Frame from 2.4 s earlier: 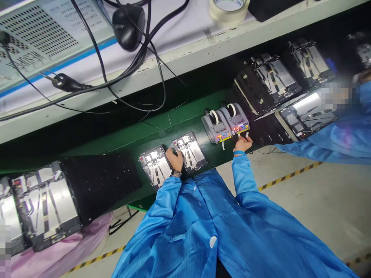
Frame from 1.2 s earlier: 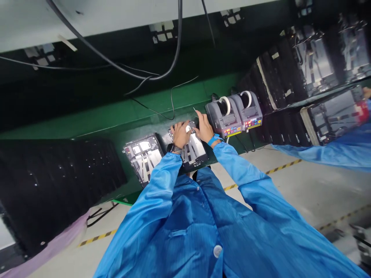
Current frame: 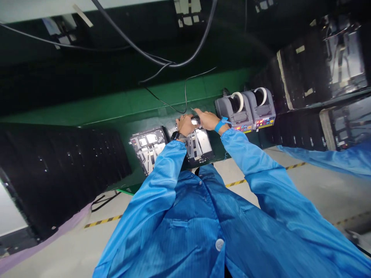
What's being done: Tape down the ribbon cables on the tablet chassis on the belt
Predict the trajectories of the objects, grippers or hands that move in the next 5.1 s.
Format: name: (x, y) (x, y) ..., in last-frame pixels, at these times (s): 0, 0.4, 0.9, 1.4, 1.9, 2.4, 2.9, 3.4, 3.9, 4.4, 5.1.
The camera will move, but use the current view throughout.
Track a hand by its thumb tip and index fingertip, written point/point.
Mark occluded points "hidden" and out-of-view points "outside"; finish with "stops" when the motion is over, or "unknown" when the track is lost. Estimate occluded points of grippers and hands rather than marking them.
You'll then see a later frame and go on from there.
strip of white tape: (192, 108) (193, 106) (198, 98) (212, 103) (188, 122) (179, 124) (177, 123) (177, 125) (182, 132) stops
left hand: (200, 124)/(195, 117) (201, 124)/(195, 118) (201, 124)/(195, 118) (202, 125)/(195, 119) (173, 125)/(172, 120) (181, 137)/(178, 133) (181, 135)/(179, 133) (181, 133)/(179, 133) (181, 133)/(177, 130) (181, 133)/(176, 127) (181, 134)/(182, 129)
right hand: (202, 125)/(194, 110) (199, 127)/(195, 107) (201, 124)/(200, 98) (208, 119)/(213, 104) (191, 134)/(190, 123) (188, 134)/(180, 125) (186, 130)/(177, 124) (185, 130)/(175, 124) (187, 139)/(185, 132) (189, 137)/(183, 132) (189, 135)/(183, 133)

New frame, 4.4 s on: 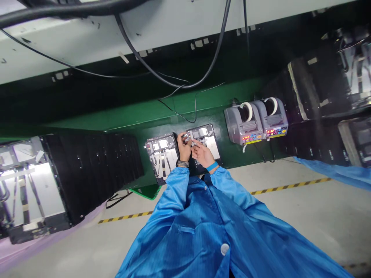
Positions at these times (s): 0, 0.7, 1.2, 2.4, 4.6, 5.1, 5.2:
tablet chassis with ribbon cables: (162, 158) (162, 158) (162, 158) (162, 158) (204, 146) stops
short stack of tablet chassis: (164, 160) (164, 160) (164, 160) (164, 160) (164, 160) (160, 159) (153, 159)
left hand: (191, 140)/(186, 133) (190, 140)/(191, 136) (190, 140)/(192, 136) (198, 151)/(189, 144) (200, 155)/(192, 148) (185, 152)/(179, 149) (180, 152)/(173, 148)
right hand: (197, 144)/(192, 139) (198, 142)/(192, 139) (200, 141)/(193, 143) (214, 152)/(216, 144) (259, 148)/(259, 146) (248, 147)/(247, 148) (248, 148)/(247, 148)

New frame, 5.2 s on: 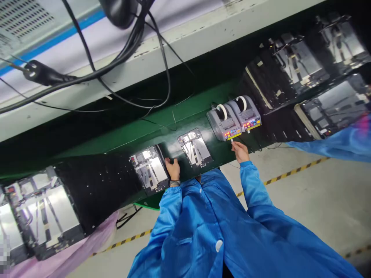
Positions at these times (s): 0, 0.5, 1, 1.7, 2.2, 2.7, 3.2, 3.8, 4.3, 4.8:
strip of white tape: (232, 142) (192, 147) (186, 146) (186, 145) (188, 146) stops
left hand: (175, 159)/(168, 156) (183, 151)/(182, 148) (181, 149)/(182, 148) (183, 147)/(182, 148) (185, 147)/(183, 146) (185, 149)/(181, 147) (196, 148)/(180, 145) stops
right hand: (232, 143)/(232, 143) (195, 149)/(195, 150) (189, 146)/(190, 147) unknown

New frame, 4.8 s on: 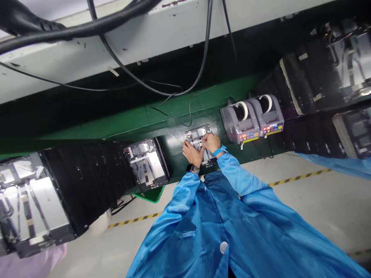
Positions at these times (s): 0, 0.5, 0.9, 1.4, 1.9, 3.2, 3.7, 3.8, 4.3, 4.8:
strip of white tape: hidden hidden hidden (272, 137) (272, 137) (210, 110) (207, 110) (206, 111) (197, 118) (204, 120)
left hand: (204, 145)/(186, 140) (192, 143)/(187, 141) (189, 144)/(186, 142) (188, 143)/(185, 142) (188, 143)/(185, 141) (207, 133)/(200, 124) stops
right hand: (204, 140)/(204, 139) (211, 142)/(213, 146) (267, 135)/(263, 139) (269, 139)/(269, 140) (266, 136)/(271, 140) (210, 130)/(212, 112) (210, 129)/(210, 112) (210, 130)/(208, 112) (209, 128)/(200, 118) (210, 133)/(205, 120)

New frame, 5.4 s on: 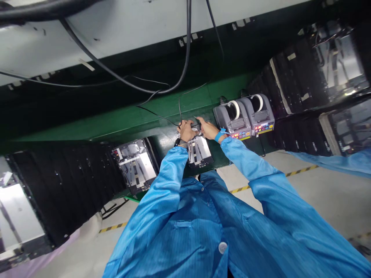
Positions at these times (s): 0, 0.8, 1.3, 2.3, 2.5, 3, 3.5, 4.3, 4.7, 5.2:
strip of white tape: (196, 117) (202, 105) (185, 132) (179, 127) (179, 127) (182, 137) (181, 140) (181, 136) (181, 138) (181, 140)
left hand: (199, 132)/(194, 124) (200, 132)/(195, 124) (175, 140)/(174, 135) (183, 140)/(179, 138) stops
right hand: (202, 132)/(197, 117) (202, 129)/(206, 108) (190, 137)/(187, 131) (187, 137)/(179, 126) (187, 137)/(179, 127) (185, 141)/(185, 134) (185, 146)/(183, 140) (189, 144)/(183, 133) (186, 147)/(184, 134) (186, 146)/(184, 140)

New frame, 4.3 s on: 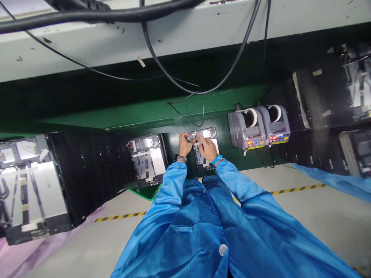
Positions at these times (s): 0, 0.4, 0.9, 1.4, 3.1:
left hand: (194, 141)/(190, 136) (194, 141)/(190, 137) (193, 141)/(192, 138) (194, 141)/(195, 137) (200, 160)/(195, 152)
right hand: (201, 146)/(197, 134) (198, 148)/(197, 135) (199, 147)/(196, 140) (201, 144)/(197, 140) (219, 160)/(219, 152)

